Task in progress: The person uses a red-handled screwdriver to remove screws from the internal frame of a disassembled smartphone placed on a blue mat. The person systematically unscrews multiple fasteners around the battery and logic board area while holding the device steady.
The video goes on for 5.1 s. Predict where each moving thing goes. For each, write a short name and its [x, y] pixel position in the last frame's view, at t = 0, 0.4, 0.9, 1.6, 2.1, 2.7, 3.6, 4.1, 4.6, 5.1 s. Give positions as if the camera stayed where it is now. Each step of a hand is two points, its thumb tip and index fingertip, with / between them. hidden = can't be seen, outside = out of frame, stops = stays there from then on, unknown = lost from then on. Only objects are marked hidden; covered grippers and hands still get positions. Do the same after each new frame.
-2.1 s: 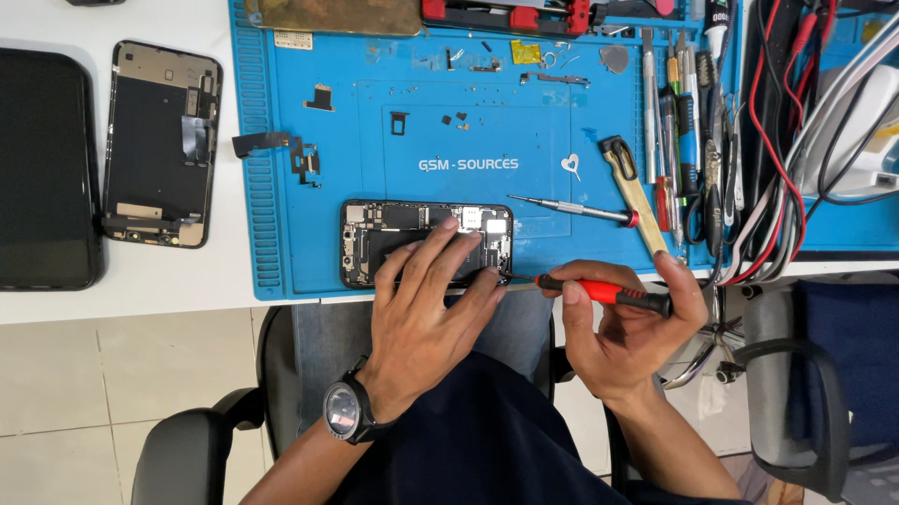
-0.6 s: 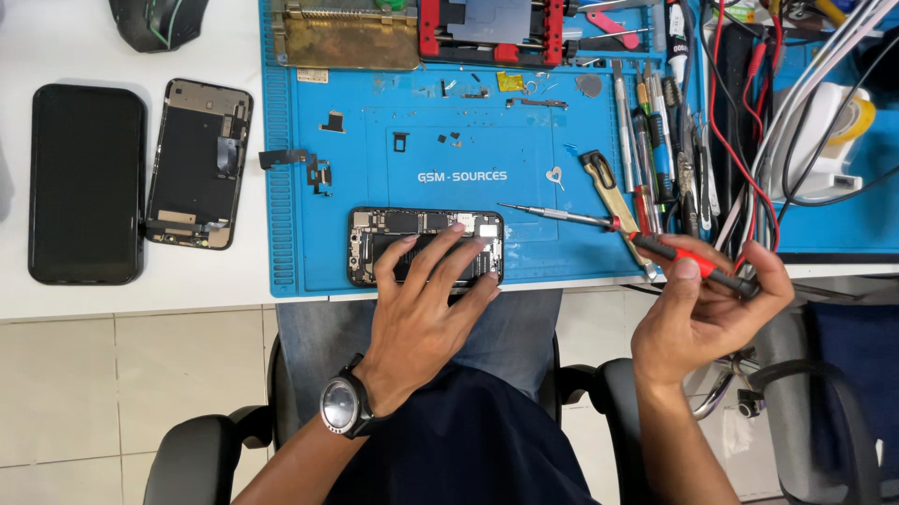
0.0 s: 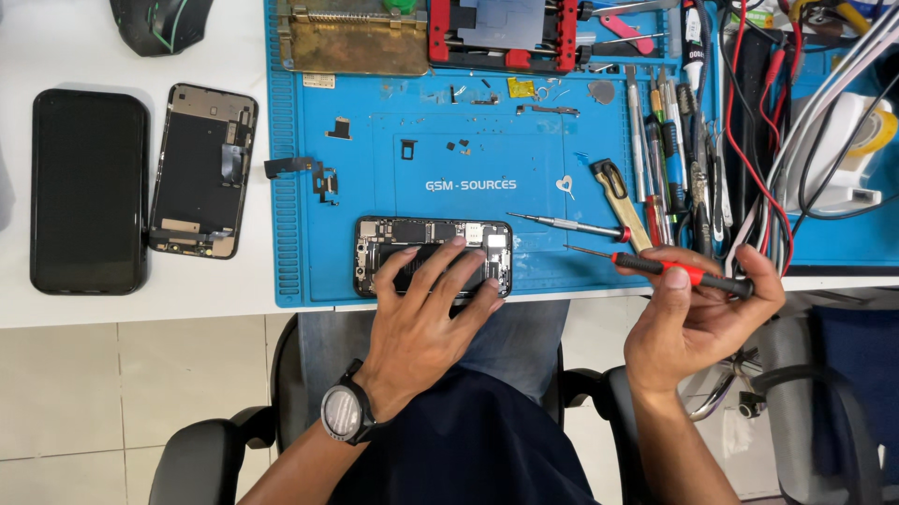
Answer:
red and black screwdriver: [671, 271] [659, 252] [616, 184] [590, 186] [622, 279] [607, 291] [604, 293] [601, 295] [586, 258] [580, 256]
left hand: [499, 291]/[496, 285] [501, 292]/[494, 285] [483, 290]/[504, 284] [498, 297]/[486, 278] [494, 291]/[483, 274] [506, 292]/[504, 292] [502, 292]/[500, 296] [510, 294]/[499, 291] [518, 338]/[520, 341] [532, 343]/[524, 345]
right hand: [681, 269]/[737, 259] [668, 246]/[729, 232] [619, 172]/[674, 152] [591, 174]/[636, 150] [621, 273]/[680, 248] [606, 286]/[659, 256] [602, 289]/[652, 260] [597, 290]/[651, 261] [577, 252]/[621, 215] [570, 250]/[611, 212]

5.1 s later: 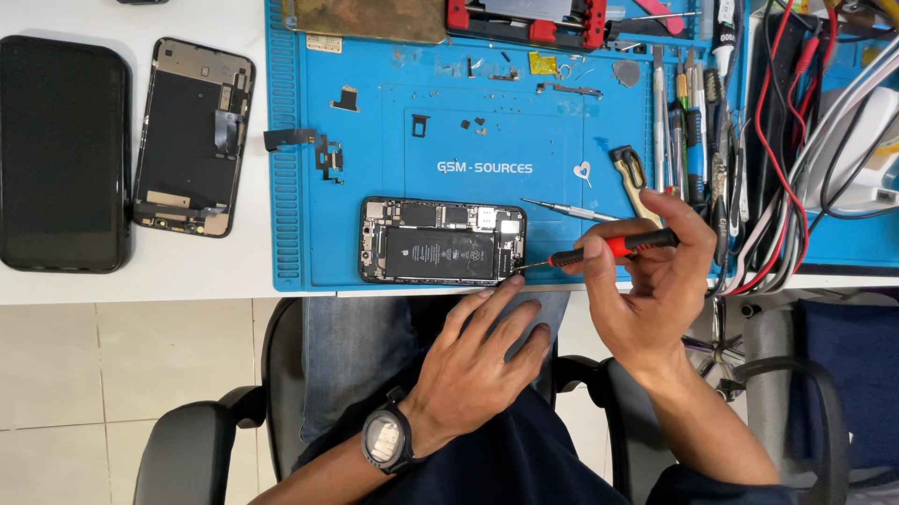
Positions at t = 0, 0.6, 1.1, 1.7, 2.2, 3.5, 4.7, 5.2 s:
red and black screwdriver: [605, 248] [599, 252] [586, 267] [587, 268] [570, 271] stops
left hand: [547, 336]/[538, 337] [537, 329]/[539, 334] stops
right hand: [594, 241]/[642, 203] [588, 244]/[640, 207] [568, 256]/[612, 230] [566, 258]/[613, 230] [566, 273]/[578, 233] [562, 266]/[579, 223] [560, 260]/[580, 220] [551, 264]/[580, 225]

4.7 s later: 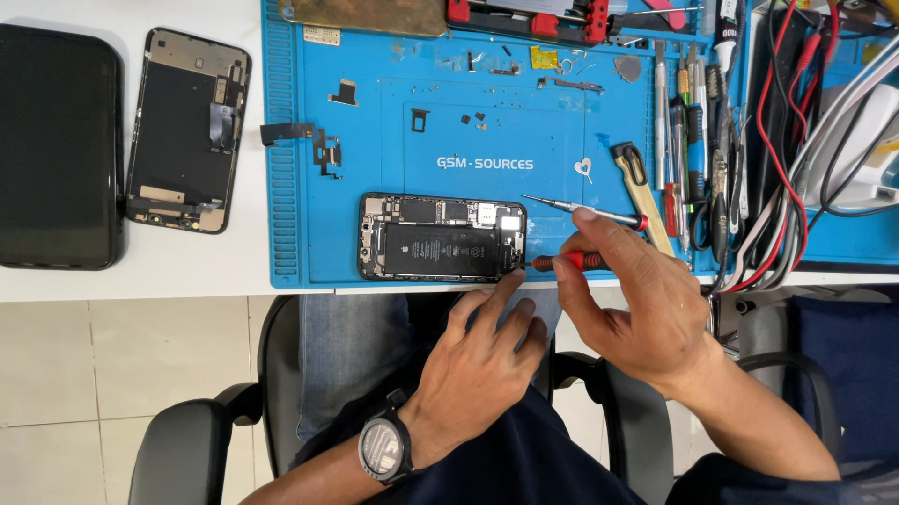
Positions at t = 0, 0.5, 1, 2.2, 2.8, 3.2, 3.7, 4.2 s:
red and black screwdriver: [572, 261] [574, 261] [566, 268] [576, 265] [567, 275] [563, 272] stops
right hand: [562, 257]/[583, 216] [553, 261]/[583, 221] [550, 276]/[571, 229] [555, 266]/[592, 242] [553, 289]/[583, 265] [556, 283]/[584, 278] [563, 290]/[565, 270] [555, 289]/[555, 266]

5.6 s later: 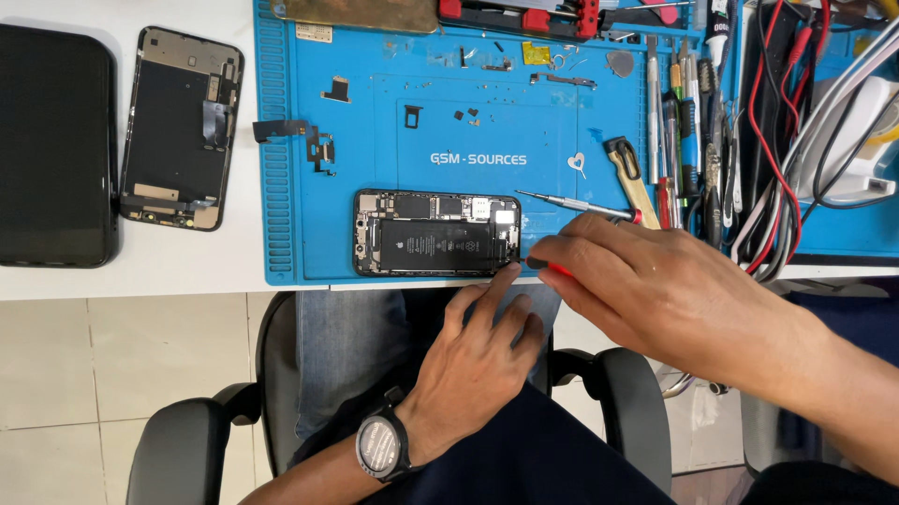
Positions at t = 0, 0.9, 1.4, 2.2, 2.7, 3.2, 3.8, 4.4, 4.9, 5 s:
right hand: [553, 283]/[541, 254] [565, 288]/[538, 253] [569, 288]/[539, 251] [564, 286]/[543, 256] [548, 288]/[525, 253] [546, 293]/[518, 241] [562, 286]/[523, 258] [574, 287]/[518, 267] [568, 287]/[527, 253] [569, 289]/[529, 254]

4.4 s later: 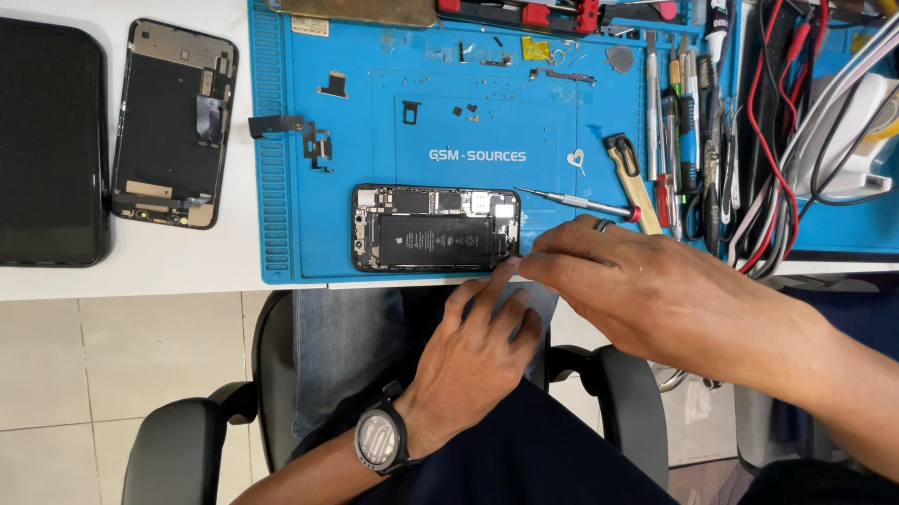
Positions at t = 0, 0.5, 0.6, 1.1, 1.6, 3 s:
red and black screwdriver: [556, 270] [558, 273] [557, 274] [552, 269] [547, 263] [580, 238]
right hand: [575, 286]/[519, 266] [569, 286]/[528, 252] [570, 288]/[530, 253] [579, 295]/[533, 271] [550, 296]/[512, 238] [571, 257]/[556, 200]

